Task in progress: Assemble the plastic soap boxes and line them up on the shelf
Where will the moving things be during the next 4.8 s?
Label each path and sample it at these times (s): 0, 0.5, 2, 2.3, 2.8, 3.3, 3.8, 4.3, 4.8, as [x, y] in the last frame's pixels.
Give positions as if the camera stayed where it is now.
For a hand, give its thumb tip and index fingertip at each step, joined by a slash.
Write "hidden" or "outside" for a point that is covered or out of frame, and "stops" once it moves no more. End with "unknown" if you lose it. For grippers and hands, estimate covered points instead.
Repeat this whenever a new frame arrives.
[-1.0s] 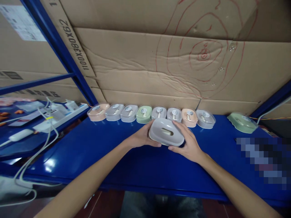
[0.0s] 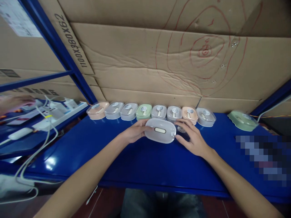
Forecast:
grey slotted soap box tray: [161, 131] [153, 127] [168, 132] [169, 132] [170, 131] [168, 135] [226, 109] [229, 120] [227, 118]
cream soap box base: [161, 131] [153, 127] [168, 134] [167, 134] [167, 133] [165, 135] [225, 111] hidden hidden
clear lid with round sticker: [181, 130] [176, 135] [168, 131] [167, 131] [168, 131] [166, 133] [225, 107] [228, 118] [227, 116]
left hand: [156, 130]/[158, 124] [151, 122]/[151, 121] [162, 133]/[164, 121] [161, 136]/[163, 120] [160, 135]/[163, 120] [158, 126]/[161, 125] [151, 114]/[160, 121] [153, 116]/[161, 123] [155, 118]/[161, 124]
right hand: [173, 137]/[172, 124] [174, 143]/[171, 130] [175, 130]/[176, 120] [176, 131]/[174, 127] [176, 131]/[174, 127] [167, 148]/[166, 125] [220, 115]/[235, 101] [224, 122]/[240, 122] [222, 119]/[237, 117]

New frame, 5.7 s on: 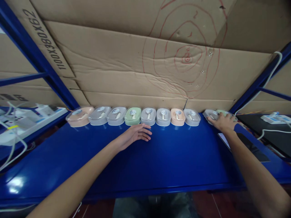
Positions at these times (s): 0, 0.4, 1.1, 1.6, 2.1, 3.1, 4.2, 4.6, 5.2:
grey slotted soap box tray: [192, 117] [192, 117] [193, 120] [198, 117] [157, 136] [145, 136] [144, 137] [149, 140] [154, 143]
cream soap box base: hidden hidden hidden hidden [159, 137] [146, 137] [144, 137] [149, 140] [155, 143]
clear lid with round sticker: [192, 115] [192, 115] [193, 117] [198, 115] [158, 134] [171, 127] [168, 136] [177, 135] [177, 135]
left hand: [146, 123]/[151, 128] [146, 124]/[151, 129] [147, 125]/[151, 129] [147, 126]/[151, 129] [144, 124]/[146, 124] [143, 148]/[145, 130] [143, 150]/[146, 129] [149, 154]/[154, 128] [154, 160]/[158, 131]

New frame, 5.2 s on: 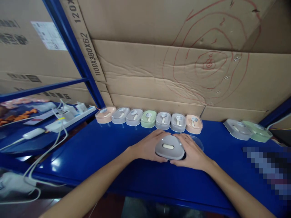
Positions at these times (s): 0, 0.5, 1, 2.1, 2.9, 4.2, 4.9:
grey slotted soap box tray: [170, 148] [170, 145] [171, 144] [184, 129] [164, 160] [163, 161] [171, 139]
cream soap box base: [169, 148] [170, 146] [170, 145] [160, 140] [157, 139] [157, 139] [167, 142]
left hand: [167, 165]/[172, 136] [168, 162]/[170, 130] [168, 160]/[168, 128] [158, 150]/[161, 134] [148, 141]/[156, 131] [151, 150]/[155, 135] [160, 153]/[167, 129]
right hand: [171, 162]/[171, 136] [172, 158]/[172, 137] [172, 153]/[174, 136] [189, 135]/[185, 128] [169, 178]/[165, 147] [169, 176]/[164, 147] [172, 154]/[177, 132]

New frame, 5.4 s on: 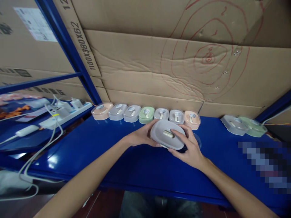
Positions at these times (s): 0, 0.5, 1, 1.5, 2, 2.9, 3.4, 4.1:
grey slotted soap box tray: [168, 134] [167, 136] [166, 135] [167, 134] [156, 123] [161, 129] [169, 139] [170, 138]
cream soap box base: [167, 135] [166, 136] [166, 134] [166, 134] [156, 123] [161, 129] [169, 139] [169, 138]
clear lid with round sticker: [195, 141] [195, 141] [195, 141] [195, 141] [182, 139] [181, 139] [171, 139] [171, 137]
left hand: [159, 149]/[165, 124] [160, 133]/[164, 123] [160, 134]/[163, 123] [162, 132]/[164, 126] [151, 119]/[152, 117] [154, 118]/[160, 121] [164, 126]/[171, 129] [164, 137]/[166, 126]
right hand: [169, 148]/[171, 130] [169, 150]/[169, 130] [177, 135]/[176, 125] [176, 135]/[176, 126] [176, 147]/[174, 133] [175, 149]/[175, 127] [167, 151]/[170, 127] [175, 135]/[175, 128]

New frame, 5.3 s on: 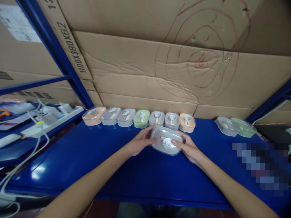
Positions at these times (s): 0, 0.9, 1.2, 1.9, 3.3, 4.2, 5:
grey slotted soap box tray: [166, 141] [213, 121] [213, 122] [211, 125] [215, 126] stops
cream soap box base: [165, 141] [213, 122] [213, 124] [211, 127] [215, 128] stops
clear lid with round sticker: [167, 140] [213, 119] [213, 121] [211, 123] [215, 123] stops
peach slotted soap box tray: [187, 122] [187, 122] [187, 122] [187, 122] [190, 125] [169, 158] [163, 146]
cream soap box base: hidden hidden hidden hidden hidden [169, 158] [163, 146]
clear lid with round sticker: [187, 120] [187, 120] [187, 120] [187, 120] [190, 123] [169, 156] [164, 144]
left hand: [162, 138]/[163, 129] [152, 121]/[156, 125] [153, 123]/[156, 129] [153, 125]/[156, 129] [153, 126]/[155, 130] [153, 126]/[152, 127] [159, 157]/[162, 129]
right hand: [170, 140]/[169, 134] [216, 121]/[221, 118] unknown

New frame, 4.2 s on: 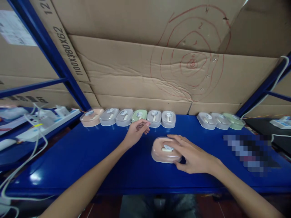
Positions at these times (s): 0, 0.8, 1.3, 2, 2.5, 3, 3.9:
peach slotted soap box tray: [166, 151] [161, 141] [161, 142] [160, 141] [160, 141] [161, 139] [172, 129]
cream soap box base: [166, 152] [160, 142] [161, 143] [160, 142] [160, 142] [161, 147] [150, 138]
clear lid with round sticker: [166, 148] [161, 138] [162, 138] [186, 125] [189, 128] stops
left hand: [150, 124]/[150, 125] [158, 152]/[159, 127] [159, 155]/[158, 123] [158, 156]/[159, 131] [157, 156]/[160, 131] [157, 154]/[158, 127] [148, 151]/[148, 135]
right hand: [178, 161]/[163, 143] [160, 152]/[156, 135] [161, 150]/[157, 133] [185, 130]/[189, 123] [165, 143]/[164, 128] [160, 146]/[157, 137] [172, 137]/[172, 125]

